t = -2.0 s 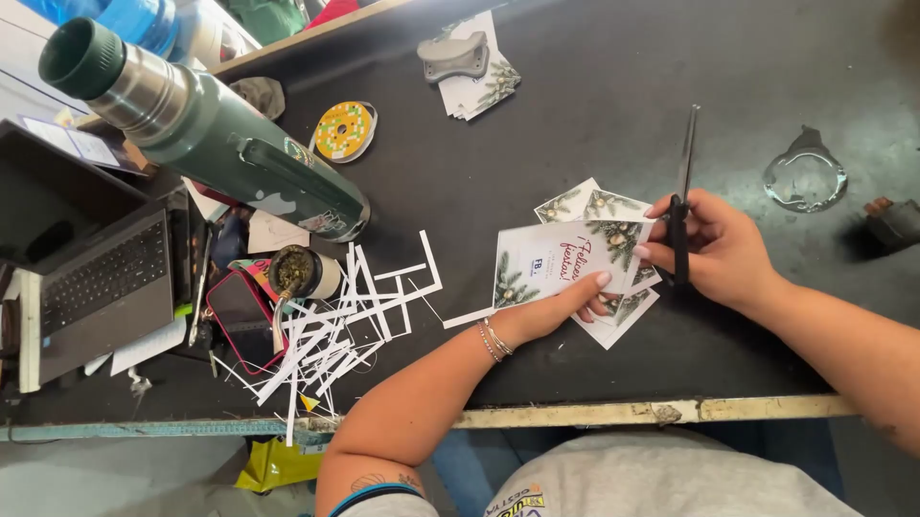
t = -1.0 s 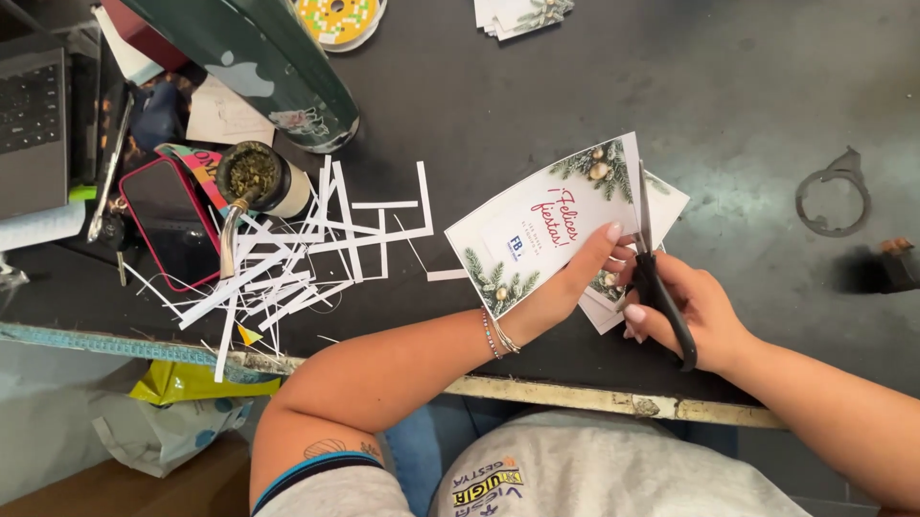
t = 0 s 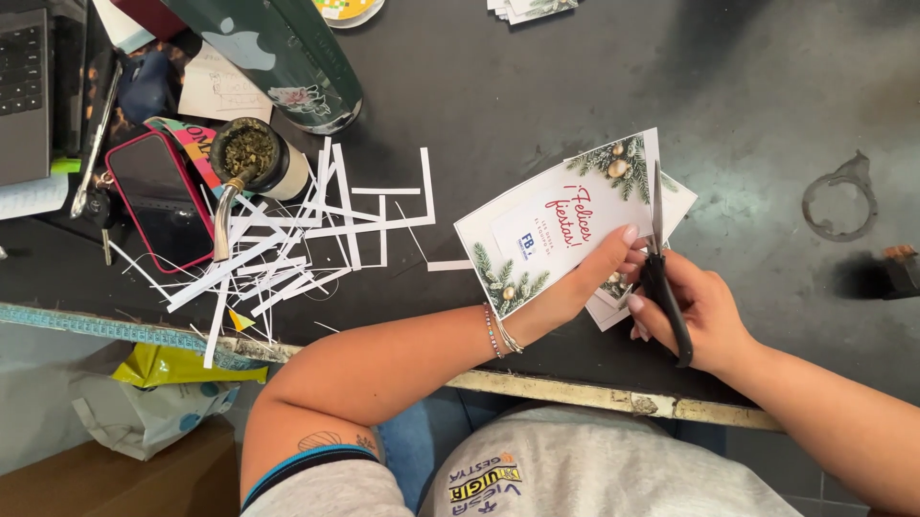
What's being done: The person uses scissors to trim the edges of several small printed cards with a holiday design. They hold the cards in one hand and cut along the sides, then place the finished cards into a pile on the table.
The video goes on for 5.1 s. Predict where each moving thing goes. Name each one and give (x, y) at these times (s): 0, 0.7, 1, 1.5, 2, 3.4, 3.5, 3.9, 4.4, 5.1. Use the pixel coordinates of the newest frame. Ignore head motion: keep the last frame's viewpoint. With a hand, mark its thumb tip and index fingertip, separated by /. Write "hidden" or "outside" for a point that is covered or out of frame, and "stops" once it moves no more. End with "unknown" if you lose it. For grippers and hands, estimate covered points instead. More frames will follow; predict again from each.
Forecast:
black-handled scissors: (657, 256) (659, 256) (659, 255) (659, 255) (657, 254) (667, 259) (667, 256) (711, 214) (758, 198) (718, 215)
Felices fiestas holiday card: (559, 221) (562, 222) (563, 223) (562, 224) (559, 224) (568, 243) (567, 242) (563, 210) (611, 195) (614, 204)
left hand: (640, 232)/(645, 234) (646, 239)/(650, 241) (645, 238)/(647, 241) (645, 236)/(648, 242) (643, 235)/(647, 240) (645, 254)/(650, 274) (641, 253)/(648, 274) (631, 253)/(627, 287) (629, 222)/(623, 204) (632, 236)/(598, 169)
right hand: (633, 299)/(629, 287) (633, 297)/(633, 295) (630, 297)/(633, 296) (626, 298)/(632, 298) (628, 297)/(633, 296) (638, 294)/(647, 296) (639, 294)/(647, 292) (664, 257)/(674, 249) (668, 257)/(700, 236) (649, 272)/(674, 247)

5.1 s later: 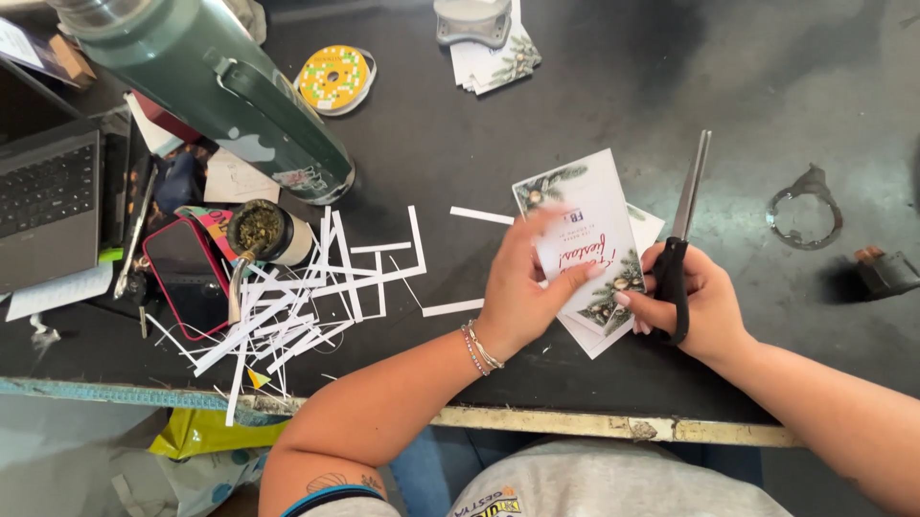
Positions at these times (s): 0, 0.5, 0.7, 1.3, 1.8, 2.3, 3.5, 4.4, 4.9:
black-handled scissors: (678, 238) (631, 256) (636, 257) (638, 249) (631, 256) (629, 256) (698, 203) (626, 269) (634, 267)
Felices fiestas holiday card: (579, 238) (553, 211) (542, 201) (536, 194) (531, 193) (528, 197) (531, 204) (504, 191) (513, 185)
left hand: (594, 266)/(556, 210) (590, 255)/(586, 212) (579, 246)/(570, 199) (576, 240)/(560, 193) (572, 239)/(556, 192) (571, 238)/(553, 192) (568, 240)/(558, 201) (561, 231)/(535, 186) (560, 230)/(536, 185)
right hand: (625, 297)/(644, 272) (608, 318)/(617, 283) (619, 325)/(621, 277) (622, 301)/(621, 280) (622, 309)/(623, 284) (618, 310)/(620, 282) (670, 242)/(657, 242) (621, 321)/(617, 299) (630, 319)/(622, 298)

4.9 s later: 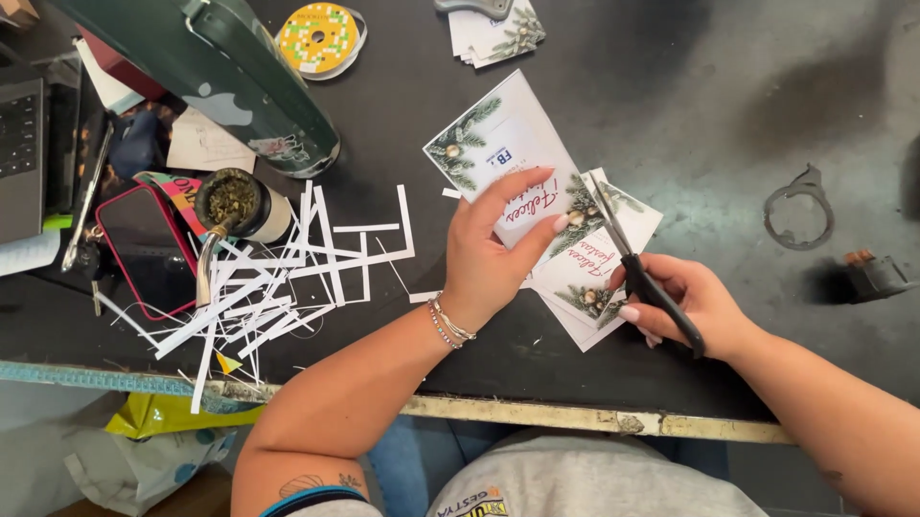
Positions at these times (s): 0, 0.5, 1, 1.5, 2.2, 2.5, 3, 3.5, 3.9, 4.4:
Felices fiestas holiday card: (515, 167) (521, 167) (521, 169) (521, 167) (522, 166) (521, 166) (521, 166) (522, 165) (522, 164) (540, 185)
left hand: (563, 218)/(540, 168) (569, 219)/(551, 172) (570, 220)/(553, 172) (567, 222)/(553, 172) (567, 222)/(553, 172) (566, 223)/(552, 173) (566, 224)/(551, 174) (568, 224)/(552, 173) (569, 226)/(554, 173) (582, 241)/(573, 192)

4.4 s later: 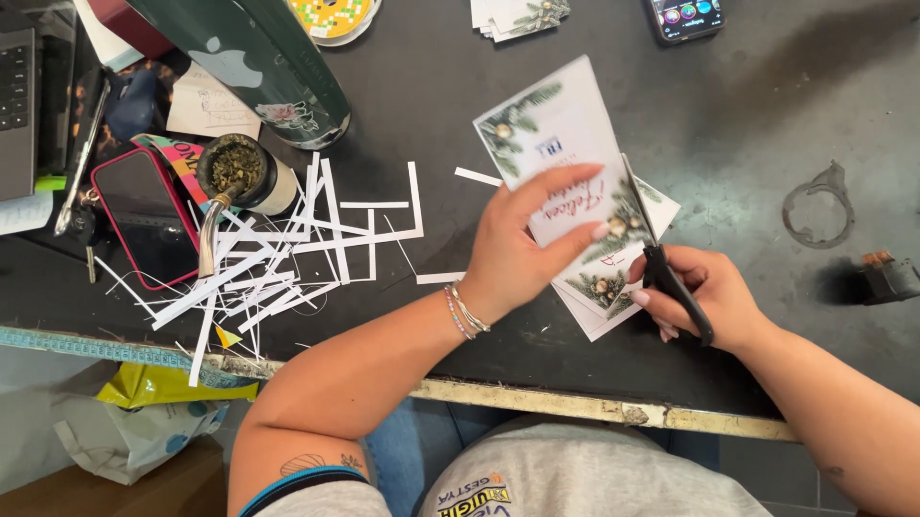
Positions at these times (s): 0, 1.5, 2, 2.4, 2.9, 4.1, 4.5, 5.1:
black-handled scissors: (654, 247) (665, 247) (663, 249) (661, 247) (672, 249) (680, 242) (680, 243) (694, 224)
Felices fiestas holiday card: (563, 167) (587, 198) (587, 200) (586, 200) (605, 227) (621, 251) (622, 255) (603, 224)
left hand: (603, 227)/(598, 175) (620, 258)/(619, 208) (622, 262)/(621, 211) (620, 262)/(618, 211) (632, 289)/(637, 238) (639, 313)/(650, 262) (639, 314)/(652, 263) (619, 286)/(626, 246)
right hand: (637, 295)/(635, 287) (637, 296)/(631, 284) (632, 295)/(636, 293) (629, 295)/(632, 292) (642, 305)/(639, 279) (634, 304)/(640, 257) (633, 305)/(643, 267) (653, 266)/(663, 258)

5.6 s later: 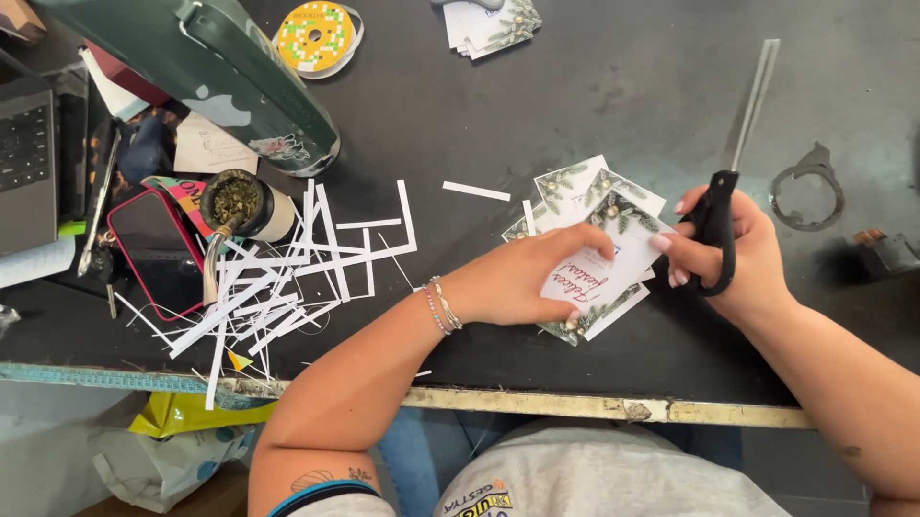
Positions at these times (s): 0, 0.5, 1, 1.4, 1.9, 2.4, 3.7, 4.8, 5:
black-handled scissors: (727, 174) (779, 158) (669, 218) (626, 267) (626, 266) (627, 265) (626, 260) (641, 255) (640, 255)
Felices fiestas holiday card: (601, 264) (624, 192) (553, 241) (522, 229) (526, 233) (527, 233) (525, 234) (543, 246) (541, 246)
left hand: (570, 313)/(605, 260) (579, 269)/(599, 259) (599, 248)/(602, 289) (579, 230)/(597, 247) (583, 230)/(607, 245) (587, 234)/(608, 246) (591, 233)/(611, 249) (608, 252)/(636, 297) (608, 251)/(621, 310)
right hand: (658, 243)/(683, 219) (689, 215)/(719, 195) (627, 274)/(641, 246) (605, 324)/(604, 299) (606, 319)/(604, 301) (606, 311)/(605, 302) (604, 307)/(607, 305) (613, 299)/(622, 301) (610, 299)/(621, 302)

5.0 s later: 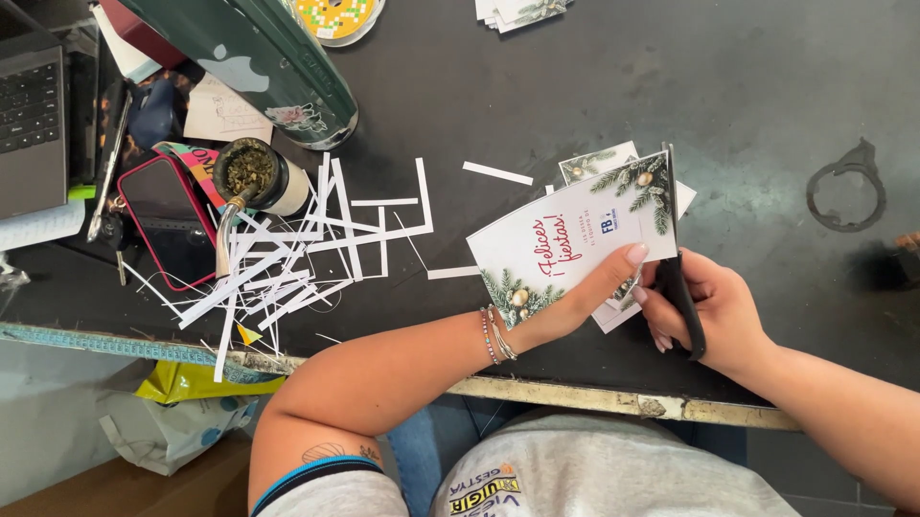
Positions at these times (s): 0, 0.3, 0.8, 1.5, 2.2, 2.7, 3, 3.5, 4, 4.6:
black-handled scissors: (674, 250) (675, 251) (740, 200) (745, 207) (660, 254) stops
Felices fiestas holiday card: (575, 236) (577, 236) (566, 209) (635, 188) (557, 137) (561, 139) stops
left hand: (650, 245)/(655, 307) (653, 245)/(667, 315) (620, 257)/(615, 259) (620, 236)/(589, 195) (600, 210)/(601, 177) (605, 215)/(604, 181) (604, 216)/(605, 180) stops
right hand: (638, 294)/(650, 297) (638, 293)/(651, 297) (687, 242)/(690, 240) (661, 267)/(695, 246) (640, 311)/(643, 286) (640, 307)/(644, 286) (640, 309)/(642, 287) (642, 302)/(643, 291) (637, 296)/(649, 296) (635, 295)/(648, 297)

